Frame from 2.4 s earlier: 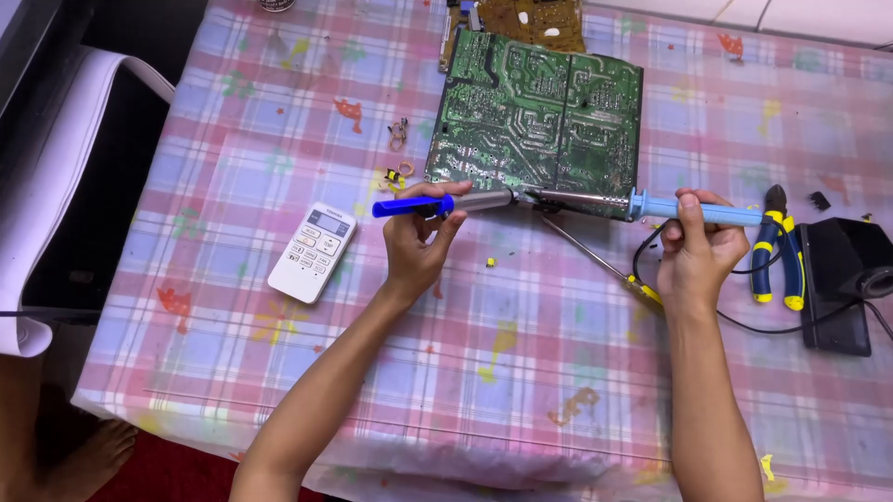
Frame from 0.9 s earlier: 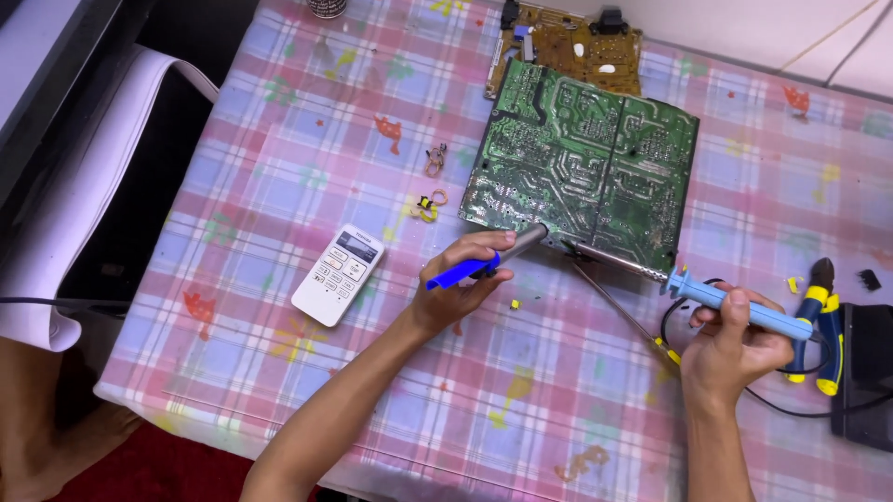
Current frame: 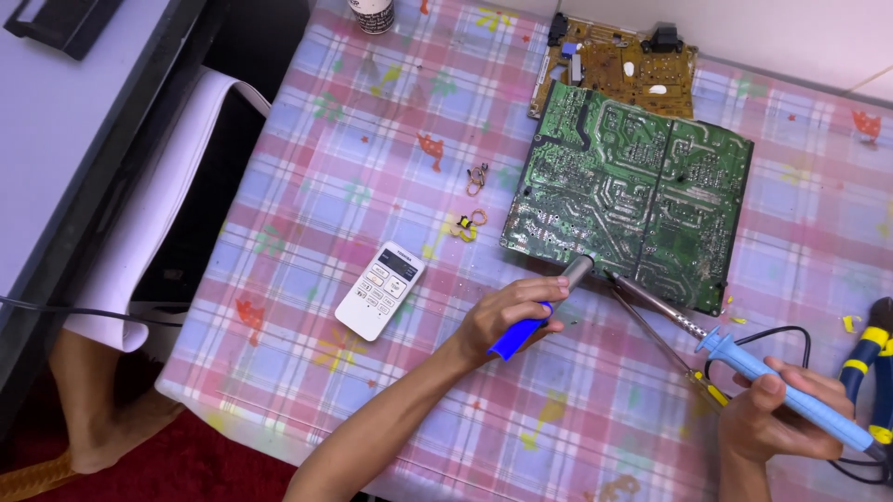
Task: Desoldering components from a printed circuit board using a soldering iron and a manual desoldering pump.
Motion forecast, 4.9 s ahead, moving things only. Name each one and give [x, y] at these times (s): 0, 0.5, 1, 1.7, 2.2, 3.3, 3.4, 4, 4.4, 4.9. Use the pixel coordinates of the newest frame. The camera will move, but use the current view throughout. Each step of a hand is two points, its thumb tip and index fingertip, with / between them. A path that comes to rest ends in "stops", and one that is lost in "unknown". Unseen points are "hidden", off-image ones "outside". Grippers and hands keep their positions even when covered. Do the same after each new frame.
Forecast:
light blue soldering iron: [728, 351] [743, 330] [743, 332] [746, 336] [745, 339] [745, 342] [746, 342] [743, 322] [724, 286] [700, 282]
blue and silver desoldering pump: [544, 307] [536, 304] [547, 309] [553, 324] [554, 326] [548, 328] [549, 328] [539, 314] stops
left hand: [561, 332]/[545, 314] [552, 328]/[538, 306] [562, 331]/[550, 316] [568, 345]/[556, 331] [569, 346]/[558, 332] [562, 345]/[551, 331] [563, 346]/[551, 330] [557, 329]/[544, 311] stops
right hand: [780, 375]/[798, 378] [799, 342]/[803, 353] [802, 349]/[810, 354] [814, 353]/[811, 359] [814, 361]/[811, 362] [811, 364]/[815, 370] [811, 362]/[812, 366] [802, 323]/[816, 334] [749, 262]/[771, 267] [701, 275]/[719, 262]

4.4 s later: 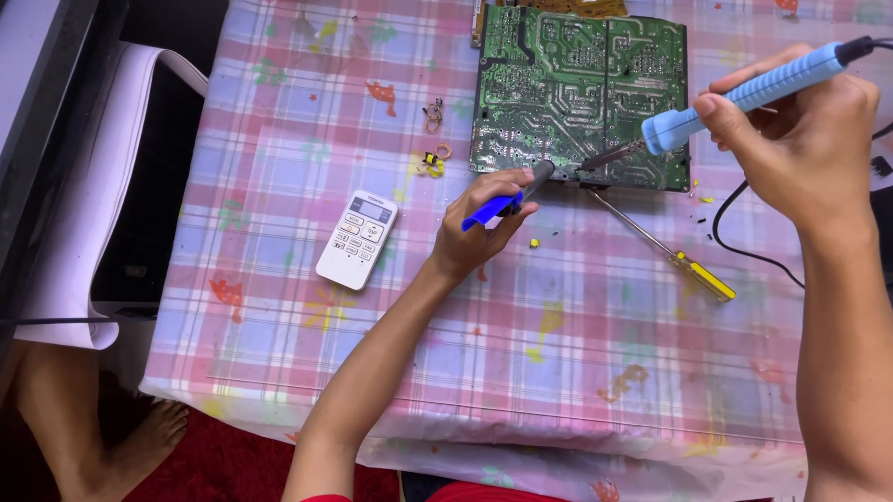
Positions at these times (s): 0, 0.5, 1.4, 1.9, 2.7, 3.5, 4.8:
light blue soldering iron: [681, 125] [657, 121] [660, 120] [661, 105] [643, 107] [702, 133] [764, 191]
blue and silver desoldering pump: [513, 199] [513, 203] [514, 204] [515, 202] [515, 201] [514, 193] [591, 129]
left hand: [536, 212]/[517, 190] [535, 216]/[516, 195] [534, 217]/[517, 195] [534, 214]/[514, 194] [535, 215]/[515, 194] [525, 207]/[513, 184] [601, 159]/[605, 131]
right hand: [698, 92]/[719, 90] [657, 113]/[671, 95] [668, 119]/[675, 95] [661, 86]/[692, 68] [647, 103]/[659, 82] [720, 106]/[742, 107] [817, 191]/[828, 200]

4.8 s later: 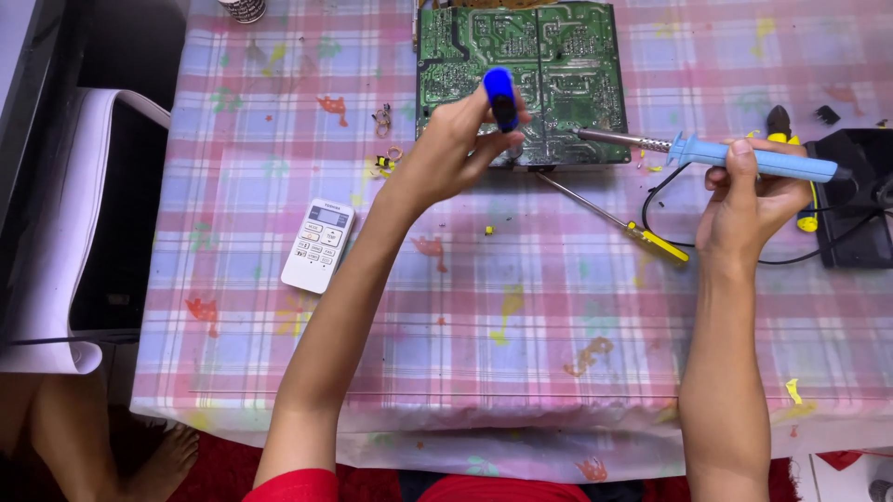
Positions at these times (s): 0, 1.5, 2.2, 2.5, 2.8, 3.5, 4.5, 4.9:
light blue soldering iron: [695, 151] [647, 160] [644, 164] [635, 172] [621, 185] [633, 176] [574, 96] [551, 90]
blue and silver desoldering pump: [505, 112] [388, 163] [390, 162] [390, 164] [389, 163] [387, 163] [384, 163] [389, 168]
left hand: [521, 139]/[518, 111] [401, 165]/[383, 151] [403, 161]/[383, 151] [404, 164]/[386, 152] [404, 163]/[388, 151] [402, 162]/[386, 151] [398, 162]/[380, 150] [404, 165]/[386, 155]
right hand: [741, 143]/[755, 150] [683, 150]/[696, 155] [682, 154]/[691, 161] [671, 165]/[683, 172] [650, 187]/[663, 189] [671, 169]/[685, 178] [565, 85]/[587, 80] [541, 93]/[559, 73]

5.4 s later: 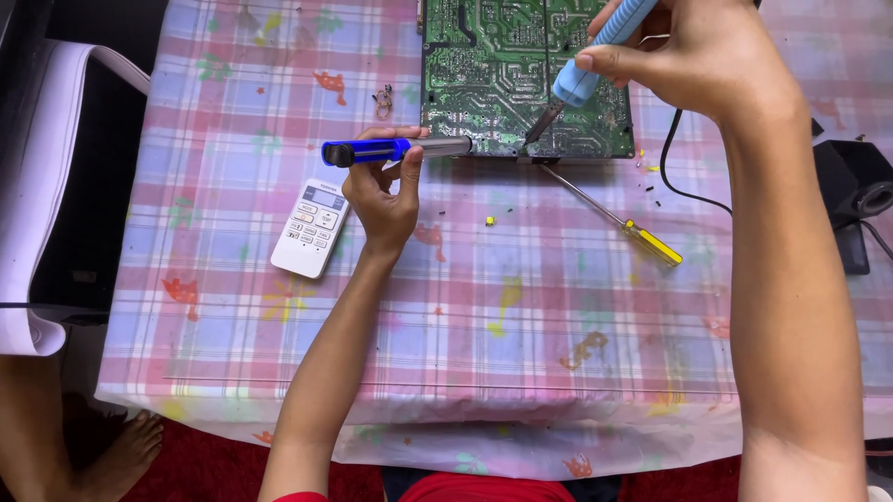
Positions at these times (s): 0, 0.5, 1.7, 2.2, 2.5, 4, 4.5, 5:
light blue soldering iron: [583, 72] [572, 75] [589, 74] [581, 74] [583, 73] [643, 142] [642, 159] [644, 163]
blue and silver desoldering pump: [399, 148] [409, 149] [410, 184] [410, 198] [408, 196] [461, 175] [406, 143] [393, 139]
left hand: [416, 147]/[397, 135] [425, 148]/[408, 137] [413, 220]/[431, 203] [410, 192]/[382, 196] [411, 202]/[393, 175] [492, 183]/[473, 175] [435, 140]/[417, 139] [418, 142]/[391, 124]
right hand: [589, 60]/[599, 44] [568, 65]/[582, 52] [587, 61]/[603, 46] [578, 60]/[592, 48] [582, 58]/[594, 48] [669, 131]/[676, 132] [669, 151]/[675, 152] [675, 160]/[685, 160]

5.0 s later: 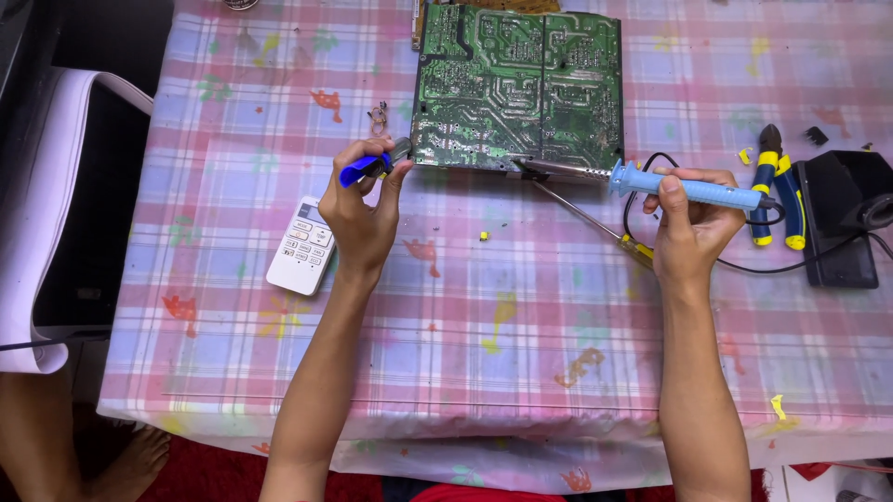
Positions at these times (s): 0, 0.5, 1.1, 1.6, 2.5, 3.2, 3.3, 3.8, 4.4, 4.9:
light blue soldering iron: [638, 180] [637, 181] [644, 180] [641, 184] [640, 184] [631, 191] [626, 191] [584, 120] [540, 108] [601, 118]
blue and silver desoldering pump: [381, 162] [368, 157] [369, 163] [415, 182] [417, 184] [414, 185] [413, 185] [423, 189] [415, 184] [414, 182]
left hand: [406, 164]/[379, 147] [391, 151]/[368, 145] [393, 165]/[362, 162] [441, 191]/[413, 178] [443, 192]/[413, 176] [440, 191]/[409, 175] [440, 191]/[406, 176] [449, 196]/[419, 181] [440, 190]/[408, 177] [438, 188]/[406, 173]
right hand: [669, 178]/[680, 178] [671, 183]/[682, 179] [676, 181]/[688, 180] [673, 183]/[685, 182] [673, 186]/[685, 184] [661, 192]/[673, 194] [657, 187]/[668, 193] [585, 99]/[602, 105] [520, 97]/[547, 87] [602, 99]/[621, 99]

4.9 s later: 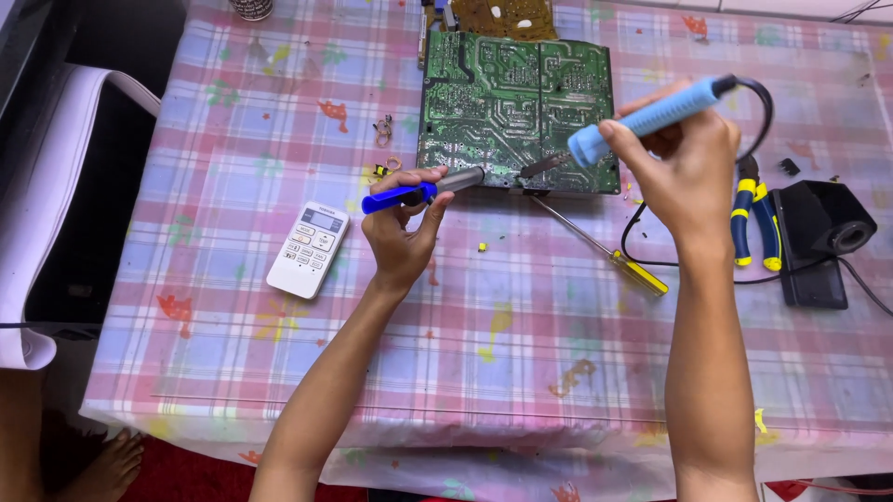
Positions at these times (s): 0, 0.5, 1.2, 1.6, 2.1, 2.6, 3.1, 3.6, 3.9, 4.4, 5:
light blue soldering iron: [603, 138] [637, 180] [660, 177] [692, 175] [647, 179] [635, 180] [624, 181] [638, 173] [632, 184] [635, 181] [566, 99]
blue and silver desoldering pump: [426, 190] [451, 196] [466, 197] [520, 115] [375, 163] [389, 177] stops
left hand: [448, 197]/[419, 181] [469, 210]/[444, 188] [483, 212]/[464, 193] [542, 140]/[535, 94] [392, 161]/[369, 150] [410, 180]/[382, 167] stops
right hand: [604, 120]/[621, 122] [662, 172]/[675, 174] [696, 166]/[704, 175] [728, 165]/[735, 175] [682, 167]/[687, 173] [667, 170]/[675, 175] [656, 170]/[665, 176] [671, 169]/[678, 174] [667, 175]/[677, 183] [673, 174]/[679, 181] [553, 85]/[576, 85]

